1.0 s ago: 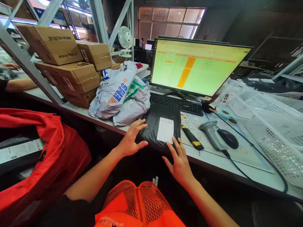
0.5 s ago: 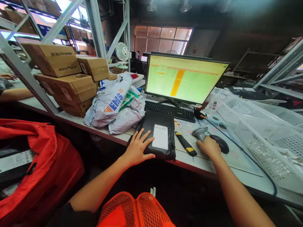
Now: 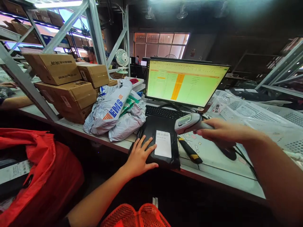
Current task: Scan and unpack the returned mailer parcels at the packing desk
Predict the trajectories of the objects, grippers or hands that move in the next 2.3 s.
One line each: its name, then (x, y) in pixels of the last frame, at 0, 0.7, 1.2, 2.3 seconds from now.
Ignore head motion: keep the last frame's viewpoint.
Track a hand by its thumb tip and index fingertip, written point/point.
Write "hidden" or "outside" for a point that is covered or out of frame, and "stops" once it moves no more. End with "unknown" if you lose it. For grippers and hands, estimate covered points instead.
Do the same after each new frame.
black plastic mailer: (159, 142) (159, 142) (159, 142) (153, 133)
grey barcode scanner: (206, 141) (207, 140) hidden (210, 146)
black and yellow utility knife: (189, 150) (189, 150) (189, 150) (152, 120)
left hand: (155, 165)/(156, 146) (149, 163)/(161, 146) (144, 160)/(160, 147) (132, 125)/(135, 133)

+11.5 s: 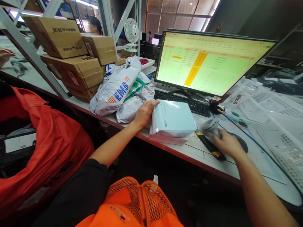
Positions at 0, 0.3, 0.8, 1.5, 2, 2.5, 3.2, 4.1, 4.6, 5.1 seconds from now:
grey barcode scanner: (212, 128) (201, 125) (209, 129) (217, 134) (217, 134) (217, 134) (217, 134) (217, 134) (217, 134) (215, 131)
light blue wrapped box: (174, 117) (181, 90) (169, 97) (170, 125) (237, 139) hidden hidden hidden hidden hidden
pale box with pink sides: (168, 138) (168, 138) (168, 138) (167, 140) (227, 173) hidden hidden hidden hidden hidden
small grey-white mailer: (130, 109) (130, 109) (130, 109) (130, 109) (130, 109) (130, 109) (130, 109) (140, 102) (143, 102) (139, 97)
left hand: (152, 110)/(160, 102) (154, 91)/(156, 78) (147, 100)/(146, 85) (145, 117)/(143, 107) (187, 142)/(189, 120) unknown
right hand: (213, 134)/(216, 131) (199, 134)/(205, 135) unknown

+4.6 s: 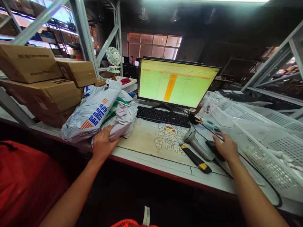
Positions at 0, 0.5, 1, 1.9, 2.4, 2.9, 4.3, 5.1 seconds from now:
grey barcode scanner: (198, 144) (195, 142) (193, 140) (175, 129) (174, 134) (187, 124) (200, 145) (200, 145)
black and yellow utility knife: (195, 158) (195, 158) (195, 158) (195, 158) (195, 158) (195, 158) (196, 160) (171, 151)
small grey-white mailer: (119, 124) (113, 121) (146, 145) (151, 149) (150, 148) (151, 149) (138, 145) (150, 149)
left hand: (116, 137)/(113, 127) (109, 139)/(101, 133) (140, 159)/(148, 150) (163, 148)/(163, 136) (163, 151)/(154, 130) (151, 168)/(150, 140) (121, 141)/(121, 153) (136, 136)/(136, 140)
right hand: (213, 135)/(214, 133) (172, 125)/(171, 122) (195, 147)/(199, 142) (181, 136)/(192, 137) (180, 140)/(187, 138) (188, 129)/(193, 131) (185, 147)/(185, 141) (176, 146)/(168, 144)

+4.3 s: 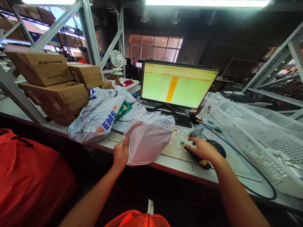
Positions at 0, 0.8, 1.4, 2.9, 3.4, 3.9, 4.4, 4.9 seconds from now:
grey barcode scanner: (197, 134) (197, 134) (197, 134) (197, 134) (197, 134) (197, 134) (193, 135) (188, 133)
black and yellow utility knife: (196, 156) (174, 147) (186, 145) (189, 147) stops
small grey-white mailer: (148, 137) (155, 142) (158, 145) (161, 197) hidden hidden hidden hidden
white box with handwriting: hidden hidden hidden (150, 211) (152, 177) (156, 126) stops
left hand: (127, 138)/(127, 149) (140, 134)/(140, 138) (162, 147)/(161, 145) (146, 226)/(155, 188) (136, 178)/(147, 168) (154, 138)/(147, 125) stops
right hand: (186, 145)/(187, 139) (178, 142)/(170, 141) (186, 146)/(186, 140) (169, 183)/(163, 172) unknown

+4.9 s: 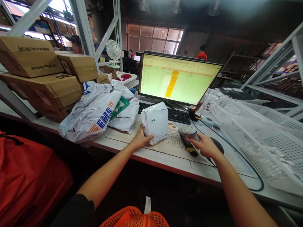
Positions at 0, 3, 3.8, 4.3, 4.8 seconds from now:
grey barcode scanner: (189, 132) (216, 178) (196, 134) (196, 133) hidden
large white EMS mailer: (91, 113) (91, 110) (126, 135) (134, 138) (132, 137)
left hand: (154, 136)/(148, 124) (100, 130)/(85, 112) (156, 161)/(155, 144) (160, 149)/(153, 125) (163, 172)/(159, 149)
right hand: (187, 138)/(189, 138) outside (196, 141)/(202, 138) (193, 140)/(200, 138) unknown

